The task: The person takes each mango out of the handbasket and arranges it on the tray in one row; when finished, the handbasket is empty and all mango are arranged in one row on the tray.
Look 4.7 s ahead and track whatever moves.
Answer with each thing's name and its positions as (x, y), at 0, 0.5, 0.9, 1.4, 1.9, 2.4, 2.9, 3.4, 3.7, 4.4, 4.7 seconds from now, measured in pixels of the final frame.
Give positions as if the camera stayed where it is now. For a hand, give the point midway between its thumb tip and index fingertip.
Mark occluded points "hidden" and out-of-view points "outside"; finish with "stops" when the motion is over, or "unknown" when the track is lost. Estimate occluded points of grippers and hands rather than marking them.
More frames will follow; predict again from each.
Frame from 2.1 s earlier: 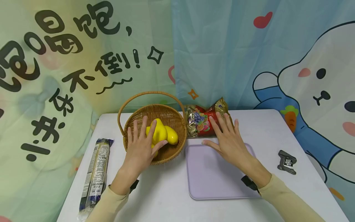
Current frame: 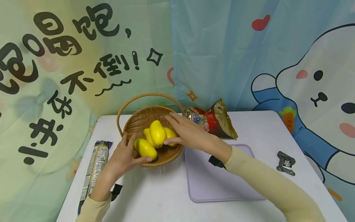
yellow mango: (158, 133) (158, 133) (158, 133) (158, 133) (158, 133) (159, 132) (169, 133) (189, 134) (199, 135) (204, 144) (201, 151)
right hand: (170, 128) (166, 131) (163, 134) (163, 134) (163, 134) (164, 134) (175, 136) (194, 137) (203, 138) (207, 145) (205, 151)

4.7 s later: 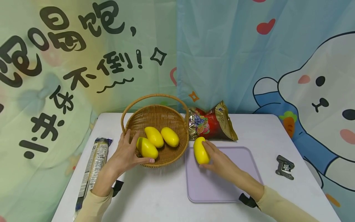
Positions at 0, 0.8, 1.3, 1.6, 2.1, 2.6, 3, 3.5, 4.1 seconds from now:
yellow mango: (201, 152) (195, 158) stops
right hand: (205, 152) (198, 158) (198, 159) (197, 159) (199, 148) (189, 137) (176, 136) (172, 139) (171, 142)

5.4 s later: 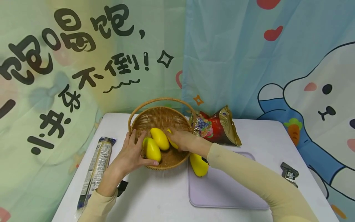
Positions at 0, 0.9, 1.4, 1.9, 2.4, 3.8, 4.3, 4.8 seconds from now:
yellow mango: (172, 139) (177, 134) (198, 136) (212, 146) (218, 157) (216, 163) (219, 162) (220, 161)
right hand: (177, 140) (180, 135) (202, 140) (215, 146) (219, 157) (217, 163) (218, 162) (219, 159)

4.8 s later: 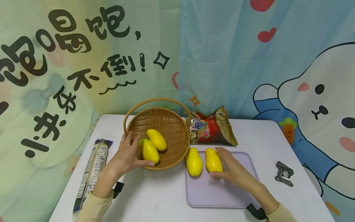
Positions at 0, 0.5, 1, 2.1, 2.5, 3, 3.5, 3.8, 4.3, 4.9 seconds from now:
yellow mango: (157, 140) (157, 140) (157, 140) (156, 138) (154, 138) (153, 139) (152, 139) (153, 137) (162, 132) (177, 136)
right hand: (216, 159) (203, 142) (176, 131) (164, 140) (162, 140) (162, 140) (160, 138) (162, 136) (170, 131) (183, 136)

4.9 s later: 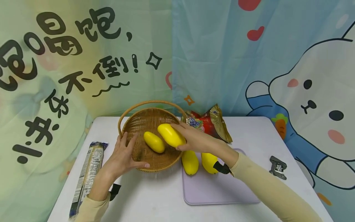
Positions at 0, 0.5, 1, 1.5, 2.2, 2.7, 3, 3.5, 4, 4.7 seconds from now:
yellow mango: (171, 136) (194, 137) (220, 142) (226, 154) (225, 158) stops
right hand: (178, 135) (201, 138) (226, 144) (230, 154) (227, 159) (226, 158) (227, 158) (227, 149) (207, 137) (162, 131)

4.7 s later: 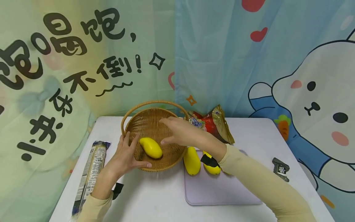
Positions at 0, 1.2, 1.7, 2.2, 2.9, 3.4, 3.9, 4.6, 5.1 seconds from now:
yellow mango with green tip: (151, 148) (150, 148) (147, 147) (146, 147) (149, 145) (154, 140) (168, 140) (215, 142) (237, 146)
right hand: (165, 131) (154, 141) (153, 146) (154, 147) (156, 143) (161, 139) (173, 139) (218, 140) (238, 145)

